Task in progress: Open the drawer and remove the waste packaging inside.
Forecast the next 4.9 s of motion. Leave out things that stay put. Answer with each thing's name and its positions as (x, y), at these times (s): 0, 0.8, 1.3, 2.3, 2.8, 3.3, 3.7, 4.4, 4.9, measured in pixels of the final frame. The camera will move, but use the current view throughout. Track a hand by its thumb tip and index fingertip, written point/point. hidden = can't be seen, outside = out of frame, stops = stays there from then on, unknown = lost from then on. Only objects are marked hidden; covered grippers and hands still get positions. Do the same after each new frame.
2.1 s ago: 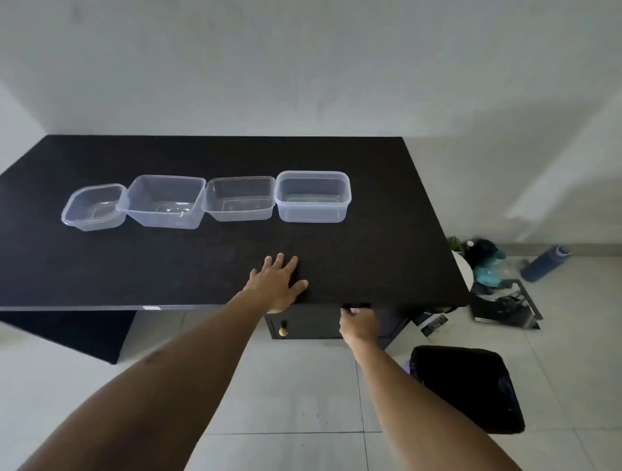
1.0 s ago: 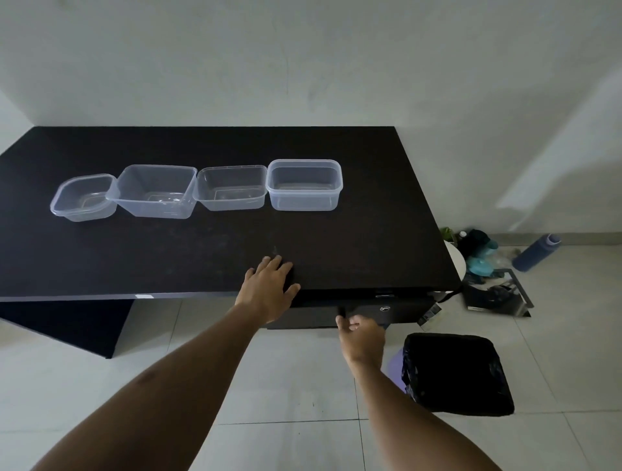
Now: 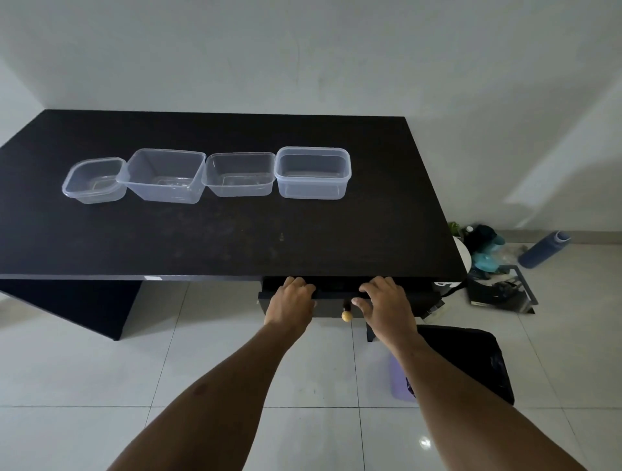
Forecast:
black drawer with wooden knob: (348, 296) (353, 322) (356, 334) stops
bunch of clear and purple plastic packaging: hidden (335, 317) (335, 317) (332, 313) (332, 312) (341, 329) (332, 340) (375, 321) (379, 321)
left hand: (316, 294)/(314, 282) (320, 351)/(318, 340) (317, 381)/(317, 369) (304, 311)/(305, 283) (296, 305)/(298, 294) (306, 305)/(308, 305) (308, 317)/(308, 306) (309, 316)/(300, 305) (307, 314)/(307, 319)
right hand: (355, 303)/(363, 295) (355, 356)/(366, 345) (357, 386)/(369, 369) (342, 303)/(357, 288) (347, 314)/(349, 304) (351, 331)/(348, 320) (342, 355)/(333, 337) (387, 323)/(401, 305) (394, 318)/(398, 309)

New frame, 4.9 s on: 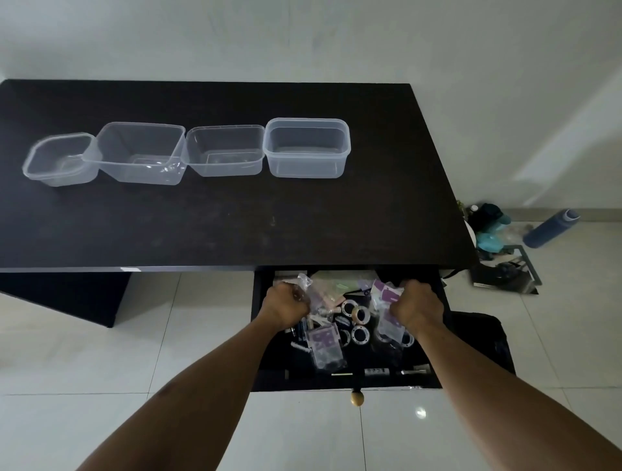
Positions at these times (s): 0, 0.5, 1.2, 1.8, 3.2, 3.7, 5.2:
bunch of clear and purple plastic packaging: (381, 313) (342, 316) (320, 300) (316, 298) (336, 309) (332, 310) (540, 318)
left hand: (302, 305)/(302, 309) (317, 321)/(324, 315) (318, 308)/(311, 308) (305, 305)/(302, 302) (324, 324)/(331, 314) (324, 324)/(325, 313) (518, 321)/(514, 312)
right hand: (397, 308)/(401, 297) (351, 324)/(347, 306) (362, 296)/(363, 292) (334, 331)/(339, 326) (345, 324)/(339, 294) (335, 326)/(330, 312) (546, 336)/(541, 324)

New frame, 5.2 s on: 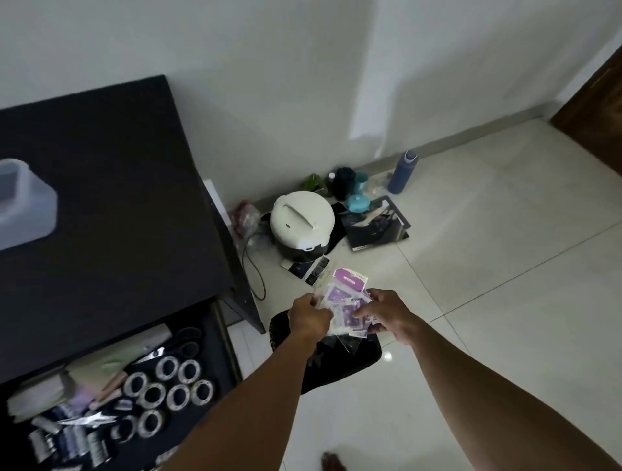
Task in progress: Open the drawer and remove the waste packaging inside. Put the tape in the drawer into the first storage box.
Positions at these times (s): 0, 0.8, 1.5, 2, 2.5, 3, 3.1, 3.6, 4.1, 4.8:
bunch of clear and purple plastic packaging: (344, 303) (325, 338) (292, 368) hidden hidden hidden hidden hidden hidden hidden
pair of yellowish tape rolls: (130, 404) (130, 404) (130, 404) (130, 404) (130, 404) (128, 403) (131, 402) (143, 396) (136, 407) (148, 410)
left hand: (329, 313)/(326, 302) (320, 330)/(301, 317) (306, 313)/(299, 312) (48, 424)/(36, 438) (61, 441)/(70, 422) (98, 439)/(122, 391) (105, 435)/(125, 387) (126, 425)/(130, 382) (121, 433)/(127, 390) (146, 429)/(142, 397)
right hand: (355, 319)/(354, 304) (335, 337)/(342, 314) (328, 320)/(328, 310) (173, 373)/(169, 372) (166, 395)/(152, 390) (190, 401)/(173, 394) (193, 398)/(177, 392) (185, 390)/(170, 381) (181, 395)/(171, 381) (182, 389)/(172, 378)

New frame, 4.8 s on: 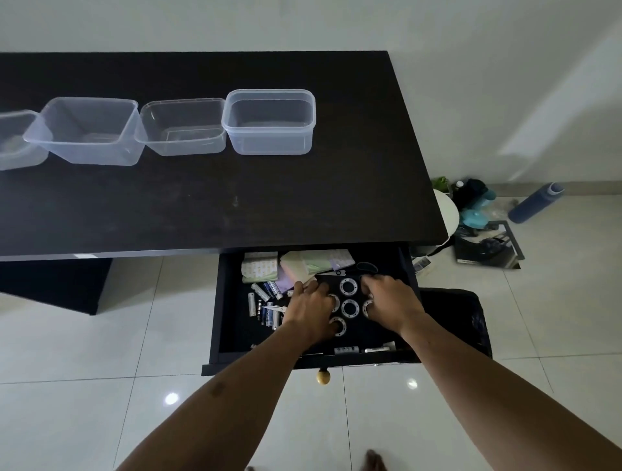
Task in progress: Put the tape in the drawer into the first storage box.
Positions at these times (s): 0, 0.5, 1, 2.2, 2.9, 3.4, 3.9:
pair of yellowish tape rolls: (328, 313) (331, 299) (291, 292) outside (2, 147) (1, 147) (7, 146)
pair of yellowish tape rolls: (369, 300) (367, 297) (347, 283) outside (25, 141) (25, 140) hidden
left hand: (334, 323)/(328, 301) (338, 301)/(331, 290) (289, 295)/(294, 302) outside outside outside outside
right hand: (373, 305)/(367, 293) (365, 303)/(357, 283) (347, 283)/(342, 273) outside (2, 124)/outside outside (19, 98)/(15, 90)

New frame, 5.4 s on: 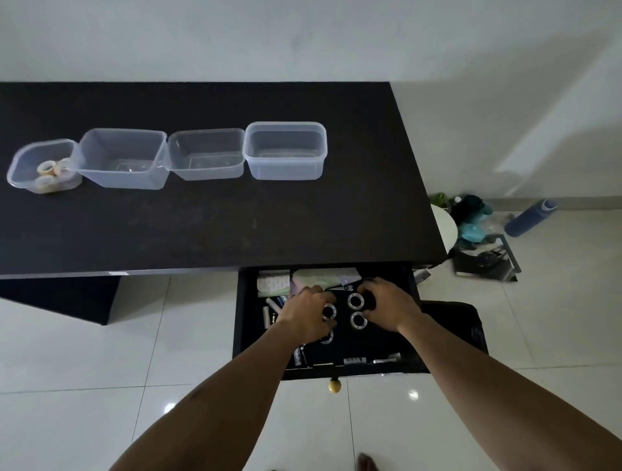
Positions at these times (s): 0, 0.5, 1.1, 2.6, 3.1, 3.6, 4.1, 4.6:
pair of yellowish tape rolls: (328, 321) (335, 313) (337, 311) (334, 336) (333, 333) (331, 333) (333, 331) (336, 325)
left hand: (335, 320)/(334, 298) (336, 321)/(335, 301) (338, 318)/(342, 286) (332, 342)/(337, 321) (336, 337)/(334, 324) (328, 325)/(334, 317) (333, 334)/(329, 325) (337, 322)/(346, 309)
right hand: (364, 311)/(359, 293) (351, 306)/(356, 295) (357, 329)/(358, 313) (364, 328)/(359, 308) stops

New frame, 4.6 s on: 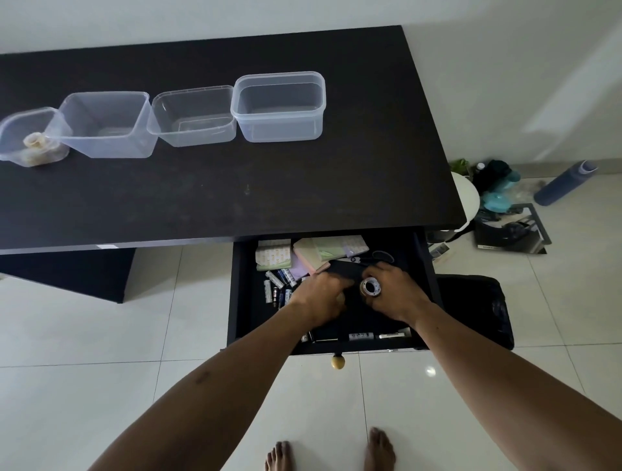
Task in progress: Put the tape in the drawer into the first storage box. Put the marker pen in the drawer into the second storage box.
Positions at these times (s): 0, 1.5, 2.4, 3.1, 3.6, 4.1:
pair of yellowish tape rolls: (337, 298) (67, 161) (46, 139) (32, 139) (17, 140) (17, 140)
pair of yellowish tape rolls: (370, 286) (137, 117) (30, 129) (37, 133) stops
left hand: (341, 296)/(351, 282) (44, 158)/(34, 136) (10, 135)/(15, 109) (12, 135)/(1, 109) (99, 143)/(102, 143) (284, 291)/(283, 287)
right hand: (366, 301)/(363, 280) (136, 126)/(112, 116) (18, 121)/(15, 113) (6, 108)/(8, 93) (194, 136)/(195, 137) (328, 271)/(324, 275)

